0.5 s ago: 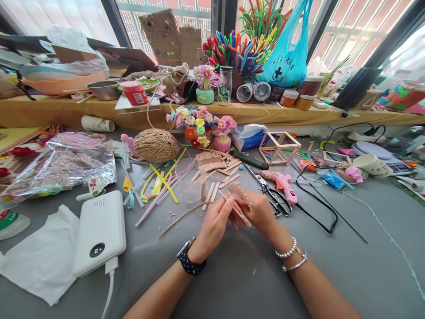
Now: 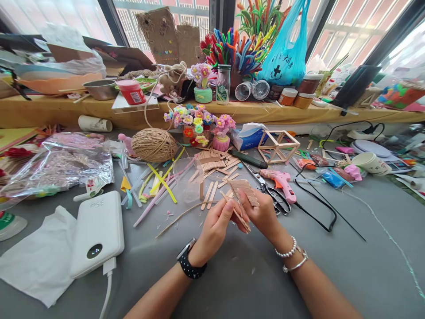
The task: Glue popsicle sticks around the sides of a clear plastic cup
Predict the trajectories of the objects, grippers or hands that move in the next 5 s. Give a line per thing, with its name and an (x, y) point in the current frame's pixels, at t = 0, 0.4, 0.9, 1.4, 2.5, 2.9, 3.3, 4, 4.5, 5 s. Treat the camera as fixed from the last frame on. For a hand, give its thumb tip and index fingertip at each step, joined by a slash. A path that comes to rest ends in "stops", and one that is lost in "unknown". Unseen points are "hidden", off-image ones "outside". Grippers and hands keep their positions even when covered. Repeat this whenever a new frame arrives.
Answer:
wide popsicle stick panel: (243, 191) (245, 187) (248, 186) (250, 186) (272, 175) (273, 175) (268, 174) (241, 188) stops
narrow three-stick panel: (239, 215) (238, 217) (236, 219) (235, 219) (235, 209) (244, 207) (239, 213) (237, 200) (239, 198) (232, 207)
single popsicle stick: hidden hidden hidden hidden (217, 198) (225, 201) (220, 199) (217, 190) (218, 183) (223, 186)
left hand: (232, 202)/(243, 218) (230, 202)/(239, 217) (228, 201)/(238, 217) (227, 199)/(236, 217) (220, 190)/(229, 193) (227, 198)/(221, 184) (223, 189)/(223, 195) (203, 180)/(225, 194) (226, 191)/(230, 199) (231, 195)/(232, 203)
right hand: (241, 193)/(237, 198) (244, 191)/(246, 204) (246, 188)/(246, 200) (247, 187)/(246, 199) (271, 172)/(269, 168) (273, 172)/(269, 167) (263, 173)/(261, 174) (253, 192)/(252, 194) (247, 197)/(249, 197) (235, 196)/(240, 205)

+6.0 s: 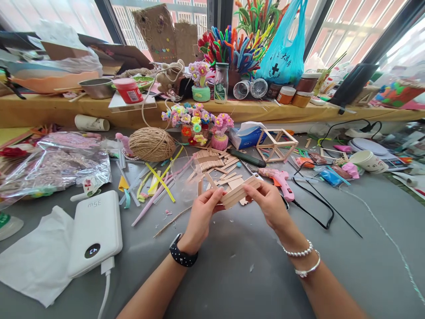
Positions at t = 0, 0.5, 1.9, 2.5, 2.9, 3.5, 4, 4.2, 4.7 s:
narrow three-stick panel: (239, 192) (241, 216) (237, 217) (244, 187) (251, 181) (252, 183) (255, 184) stops
single popsicle stick: (211, 183) (223, 236) (214, 244) (228, 213) (235, 198) (238, 215) (242, 216) (242, 218) (241, 214)
left hand: (224, 190)/(228, 195) (244, 218)/(240, 221) (240, 214)/(232, 225) (228, 196)/(234, 198) (241, 215)/(242, 210) (241, 213)/(243, 196) (248, 217)/(242, 192) stops
right hand: (245, 185)/(245, 192) (234, 202)/(245, 210) (231, 204)/(232, 224) (244, 182)/(248, 197) (236, 189)/(237, 205) (236, 190)/(238, 209) (239, 188)/(240, 208) (236, 190)/(240, 210) (236, 189)/(235, 201)

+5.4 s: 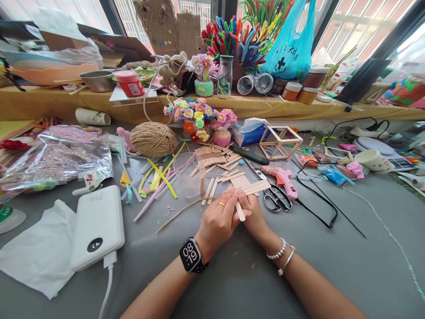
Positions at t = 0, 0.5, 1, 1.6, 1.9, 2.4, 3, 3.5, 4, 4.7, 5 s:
narrow three-stick panel: (254, 188) (254, 188) (268, 179) (264, 192) (260, 197) (258, 196) (256, 195) (259, 196) (264, 196) (269, 200) (268, 200)
single popsicle stick: (240, 209) (239, 209) (249, 193) (237, 207) (233, 210) (233, 202) (233, 198) (232, 194) (237, 193) (233, 210) (238, 192)
left hand: (245, 211)/(243, 196) (244, 211)/(242, 195) (241, 201)/(239, 187) (241, 195)/(246, 205) (237, 192)/(238, 211) (235, 192)/(233, 211) (234, 192)/(233, 211) (231, 196)/(228, 210) (240, 198)/(237, 206) (237, 195)/(239, 205) (236, 201)/(237, 208)
right hand: (235, 190)/(238, 205) (234, 190)/(238, 206) (252, 178)/(238, 181) (244, 183)/(240, 193) (240, 187)/(240, 200) (237, 188)/(238, 200) (239, 188)/(239, 198) (243, 188)/(239, 197) (246, 187)/(242, 196) (249, 188)/(246, 199) (247, 189)/(242, 199)

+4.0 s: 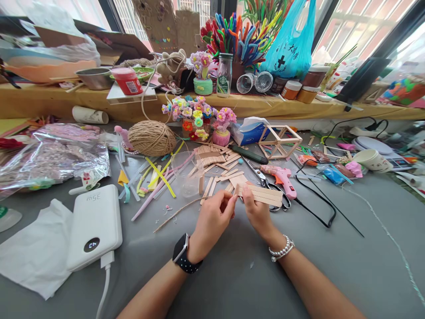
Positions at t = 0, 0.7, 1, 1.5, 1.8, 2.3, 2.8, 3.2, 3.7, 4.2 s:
narrow three-stick panel: (262, 195) (268, 200) (266, 200) (264, 193) (262, 191) (262, 190) (265, 183) (254, 184) (242, 180) (231, 179)
single popsicle stick: (236, 192) (231, 210) (236, 192) hidden hidden hidden (235, 203) stops
left hand: (239, 198)/(235, 206) (236, 194)/(238, 204) (234, 201)/(236, 207) (241, 192)/(237, 200) (240, 189)/(236, 196) (225, 177)/(227, 190) (230, 181)/(233, 177) (240, 188)/(238, 191) (237, 187)/(233, 184) (231, 180)/(233, 169)
right hand: (245, 187)/(240, 196) (247, 188)/(244, 198) (246, 188)/(241, 198) (246, 186)/(240, 196) (245, 184)/(241, 196) (244, 185)/(240, 197) (247, 179)/(241, 188) (237, 187)/(232, 194) (257, 173)/(257, 179) (238, 182)/(234, 194)

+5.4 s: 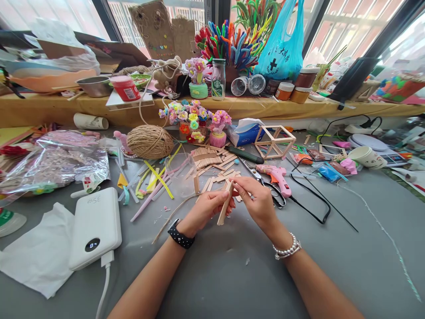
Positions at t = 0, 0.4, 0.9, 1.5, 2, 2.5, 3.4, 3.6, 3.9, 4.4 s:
narrow three-stick panel: (226, 204) (226, 205) (227, 205) (228, 207) (230, 209) (226, 190) (230, 190) (230, 190) (229, 186) (231, 192)
left hand: (231, 191)/(236, 205) (232, 192)/(235, 204) (232, 192)/(237, 204) (233, 193)/(237, 205) (235, 195)/(238, 209) (232, 196)/(230, 181) (227, 195)/(231, 177) (227, 195)/(231, 177) (226, 194)/(230, 176) (226, 196)/(234, 177)
right hand: (237, 186)/(226, 180) (236, 188)/(227, 182) (235, 189)/(227, 182) (236, 187)/(226, 183) (236, 189)/(228, 185) (244, 182)/(236, 180) (238, 192)/(237, 197) (238, 193)/(235, 196) (237, 191)/(234, 195) (238, 195)/(237, 202)

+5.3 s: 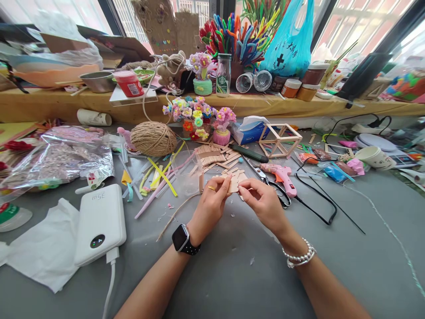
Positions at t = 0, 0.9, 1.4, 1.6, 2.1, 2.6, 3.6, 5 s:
narrow three-stick panel: (233, 184) (219, 191) (214, 187) (198, 179) (132, 167) (90, 163) (175, 180) (226, 203)
clear plastic cup: (187, 175) (187, 175) (186, 168) (178, 165) (152, 154) (130, 153) (188, 170) (187, 176)
short piece of twine: (175, 213) (175, 213) (162, 217) (204, 211) (184, 217) stops
left hand: (227, 192)/(235, 173) (214, 193)/(213, 191) (208, 192)/(210, 182) (194, 180)/(191, 165) (140, 165)/(128, 164) (103, 158)/(98, 156) (176, 182)/(181, 172) (234, 190)/(242, 197)
right hand: (240, 189)/(237, 193) (246, 188)/(245, 184) (248, 198)/(244, 193) (247, 197)/(244, 192) (246, 194)/(246, 190) (248, 193)/(245, 190) (259, 187)/(259, 188) (281, 192)/(274, 184)

